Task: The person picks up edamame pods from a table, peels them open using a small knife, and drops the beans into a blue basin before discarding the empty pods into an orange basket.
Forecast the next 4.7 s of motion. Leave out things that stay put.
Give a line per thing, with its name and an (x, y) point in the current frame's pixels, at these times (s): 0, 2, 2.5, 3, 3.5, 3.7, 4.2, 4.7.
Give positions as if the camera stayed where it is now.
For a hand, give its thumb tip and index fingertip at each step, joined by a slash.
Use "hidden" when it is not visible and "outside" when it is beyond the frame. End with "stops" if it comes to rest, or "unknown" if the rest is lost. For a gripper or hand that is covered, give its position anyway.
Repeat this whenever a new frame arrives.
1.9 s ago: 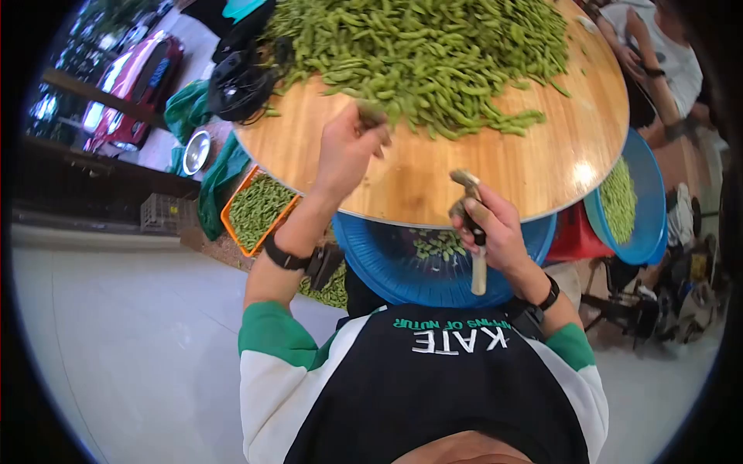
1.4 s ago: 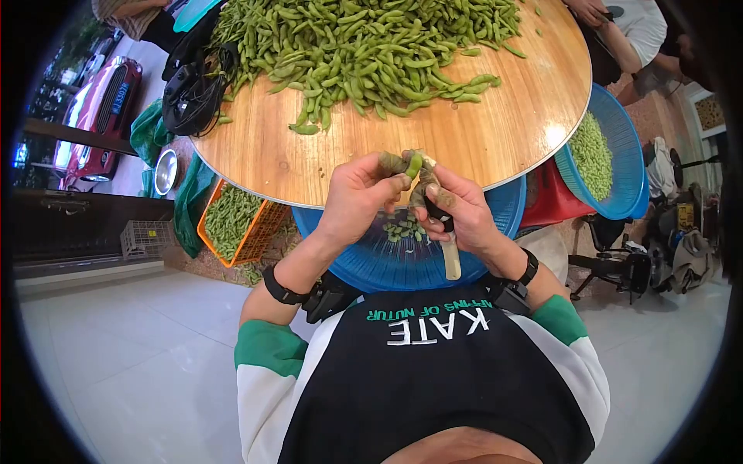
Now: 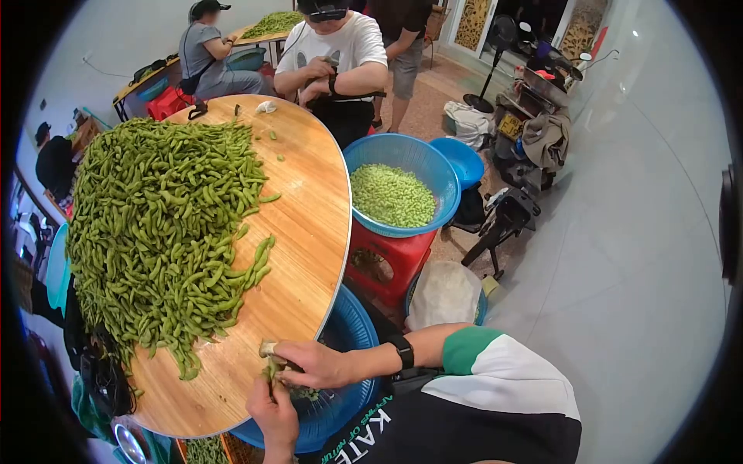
left hand: (276, 380)/(277, 377) (137, 369)/(141, 364) (135, 350)/(122, 361) (137, 350)/(122, 363) (135, 348)/(125, 369) (132, 348)/(126, 369) (139, 349)/(132, 353) (165, 392)/(162, 390)
right hand: (283, 375)/(273, 357) (301, 395)/(295, 389) (305, 396)/(302, 388) (302, 396)/(299, 387) (301, 398)/(297, 389) (302, 399)/(299, 389) (303, 402)/(300, 393) (296, 388)/(279, 380)

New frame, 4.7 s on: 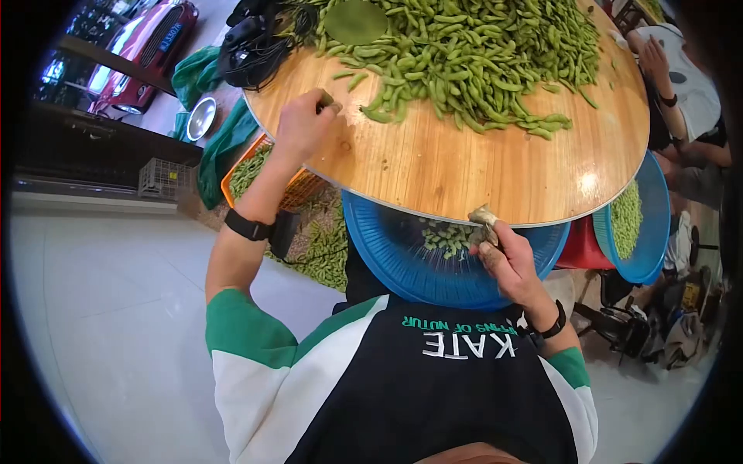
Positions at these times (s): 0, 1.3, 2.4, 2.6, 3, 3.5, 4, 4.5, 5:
small knife with pale handle: (492, 238) (504, 278) (508, 281) (504, 286) (505, 293) (517, 295) (508, 269) (496, 242) (510, 268)
green edamame pod: (329, 104) (494, 202) (484, 216) (480, 223) (480, 220) (481, 221) (476, 219) (472, 227) hidden
left hand: (331, 104)/(328, 100) (481, 202)/(478, 213) (478, 222)/(476, 212) (469, 229)/(469, 218) (480, 229)/(469, 227) (480, 220)/(479, 226) (466, 221)/(483, 220) (454, 229)/(453, 214) (368, 122)/(375, 109)
right hand: (482, 246)/(475, 220) (511, 226)/(489, 198) (501, 229)/(481, 215) (494, 232)/(474, 222) (499, 237)/(478, 225) (498, 246)/(488, 251) (491, 253)/(492, 232) (494, 245)/(482, 212) (498, 227)/(484, 203)

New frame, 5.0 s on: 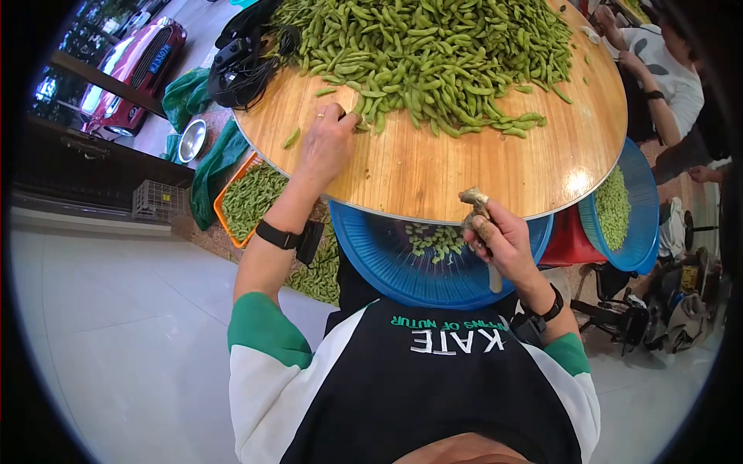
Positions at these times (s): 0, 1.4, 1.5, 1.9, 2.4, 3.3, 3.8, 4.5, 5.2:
small knife with pale handle: (491, 260) (481, 263) (481, 262) (482, 264) (483, 262) (485, 274) (486, 215) (491, 226) (487, 237)
green edamame pod: (360, 125) (457, 192) (458, 194) (456, 192) (457, 194) (454, 199) (456, 212) (461, 225) (451, 219)
left hand: (349, 135)/(355, 122) (445, 199)/(447, 187) (445, 196)/(446, 187) (446, 196)/(449, 198) (446, 195)/(449, 193) (446, 205)/(443, 205) (444, 221)/(439, 221) (443, 237)/(442, 231) (449, 237)/(442, 217)
right hand: (476, 221)/(461, 201) (468, 215)/(453, 206) (468, 216)/(454, 202) (473, 215)/(452, 191) (471, 215)/(452, 196) (476, 217)/(456, 206) (467, 215)/(473, 197) (474, 223)/(475, 209) (463, 237)/(464, 224)

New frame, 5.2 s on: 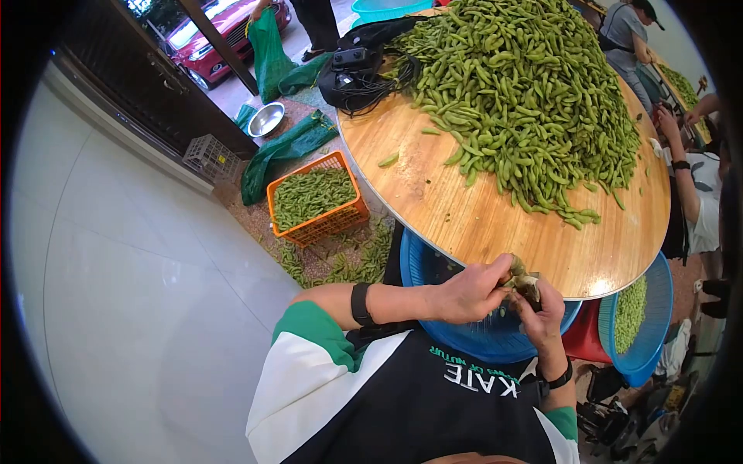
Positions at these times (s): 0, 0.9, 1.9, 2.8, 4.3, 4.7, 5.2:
small knife with pale handle: (533, 302) (518, 311) (528, 312) (530, 309) (531, 315) stops
left hand: (506, 292)/(507, 274) (394, 181)/(404, 170) (439, 130)/(438, 123) (455, 106)/(450, 88) (435, 116)/(423, 112) (434, 125)/(428, 118) (529, 253)/(529, 251)
right hand: (513, 297)/(519, 286) (503, 309)/(508, 302) (532, 274)/(525, 264) (528, 276)/(523, 267) (534, 277)/(526, 261) (537, 276)/(530, 264) (545, 270)/(536, 242)

